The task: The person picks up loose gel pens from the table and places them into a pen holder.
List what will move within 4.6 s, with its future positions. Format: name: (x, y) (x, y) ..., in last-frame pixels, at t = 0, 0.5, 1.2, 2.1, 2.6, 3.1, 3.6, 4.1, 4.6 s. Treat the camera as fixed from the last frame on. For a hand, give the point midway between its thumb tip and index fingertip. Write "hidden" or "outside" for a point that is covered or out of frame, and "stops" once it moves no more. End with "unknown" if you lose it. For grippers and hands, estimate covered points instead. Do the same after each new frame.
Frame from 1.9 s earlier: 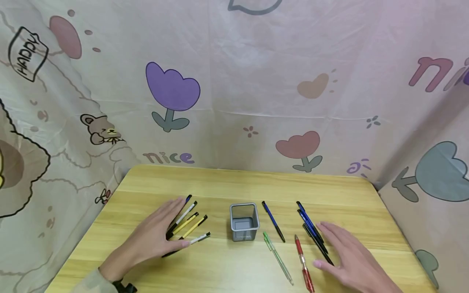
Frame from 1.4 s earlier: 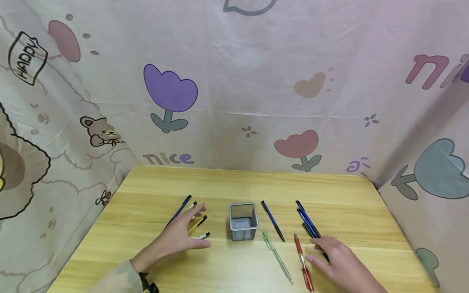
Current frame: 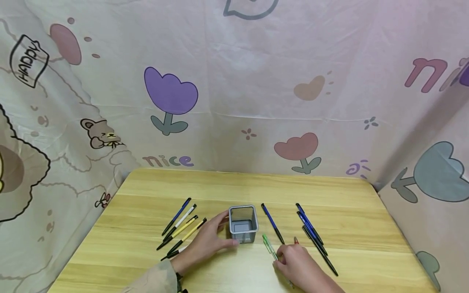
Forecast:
gray mesh pen holder: (243, 224) (243, 224) (242, 227) (248, 232) stops
green gel pen: (276, 257) (276, 258) (287, 239) (265, 212) (259, 222) (246, 232) stops
red gel pen: (296, 241) (296, 241) (296, 241) (296, 241) (296, 241) (296, 241) (296, 241) (302, 262) (305, 261)
left hand: (230, 228) (231, 227) (231, 228) (237, 234) stops
right hand: (271, 265) (274, 266) (283, 247) (258, 220) (257, 230) (257, 227) (280, 245) (294, 263) (297, 260)

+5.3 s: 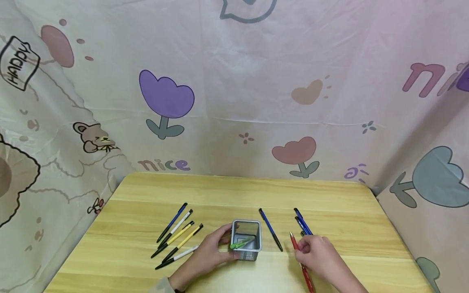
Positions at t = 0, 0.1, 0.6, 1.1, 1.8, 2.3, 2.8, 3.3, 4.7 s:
red gel pen: (302, 262) (299, 259) (286, 234) (269, 229) (254, 230) stops
blue pen with black grip: (270, 230) (270, 230) (270, 230) (270, 230) (270, 230) (270, 230) (271, 229) (269, 229) (274, 217)
right hand: (293, 257) (290, 254) (278, 241) (258, 234) (252, 238) (269, 225) (265, 226) (263, 230) (270, 221)

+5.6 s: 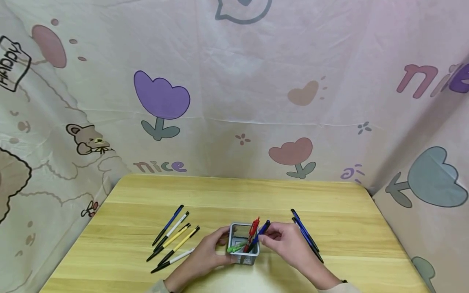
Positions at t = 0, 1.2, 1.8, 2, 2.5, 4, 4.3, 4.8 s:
blue pen with black grip: (305, 230) (305, 230) (303, 225) (303, 225) (307, 227) (271, 223) (264, 230) (255, 241)
right hand: (255, 242) (291, 226) (300, 228) (301, 230) (303, 231) (265, 230) (260, 237) (258, 243)

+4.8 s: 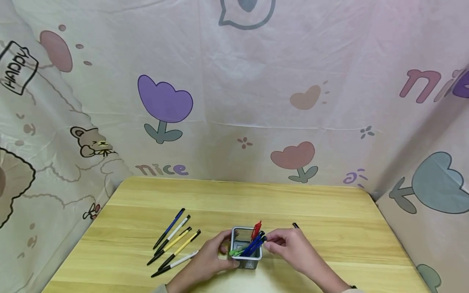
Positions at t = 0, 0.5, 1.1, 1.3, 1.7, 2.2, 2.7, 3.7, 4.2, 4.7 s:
blue pen with black grip: (295, 225) (302, 234) (311, 243) (312, 244) (308, 235) (293, 226) (285, 227) (265, 242) (257, 246) (257, 247)
right hand: (260, 248) (293, 238) (307, 248) (307, 248) (304, 239) (290, 228) (281, 231) (262, 248) (262, 246) (277, 241)

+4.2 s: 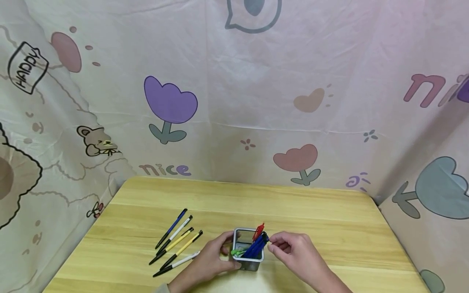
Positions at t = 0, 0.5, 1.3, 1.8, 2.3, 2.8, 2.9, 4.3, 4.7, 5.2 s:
black pen: hidden hidden (319, 266) (319, 267) (315, 258) (296, 236) (292, 231) (251, 230) (252, 235) (252, 235)
right hand: (264, 248) (279, 243) (305, 256) (309, 262) (305, 252) (292, 234) (288, 230) (248, 226) (258, 217) (261, 244)

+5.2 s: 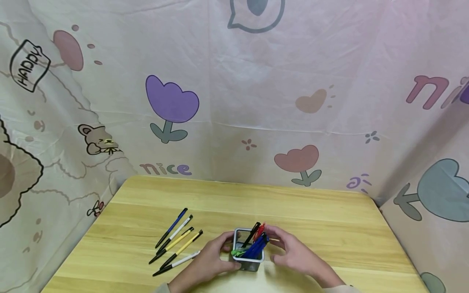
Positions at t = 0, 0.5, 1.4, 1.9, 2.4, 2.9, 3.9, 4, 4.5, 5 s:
white pen with black grip: (179, 262) (179, 262) (179, 262) (179, 262) (196, 253) (199, 245) (245, 218) (246, 220) (249, 229) (249, 237)
left hand: (236, 252) (237, 251) (220, 252) (185, 260) (184, 260) (192, 250) (238, 213) (241, 215) (245, 229) (242, 228)
right hand: (261, 244) (251, 251) stops

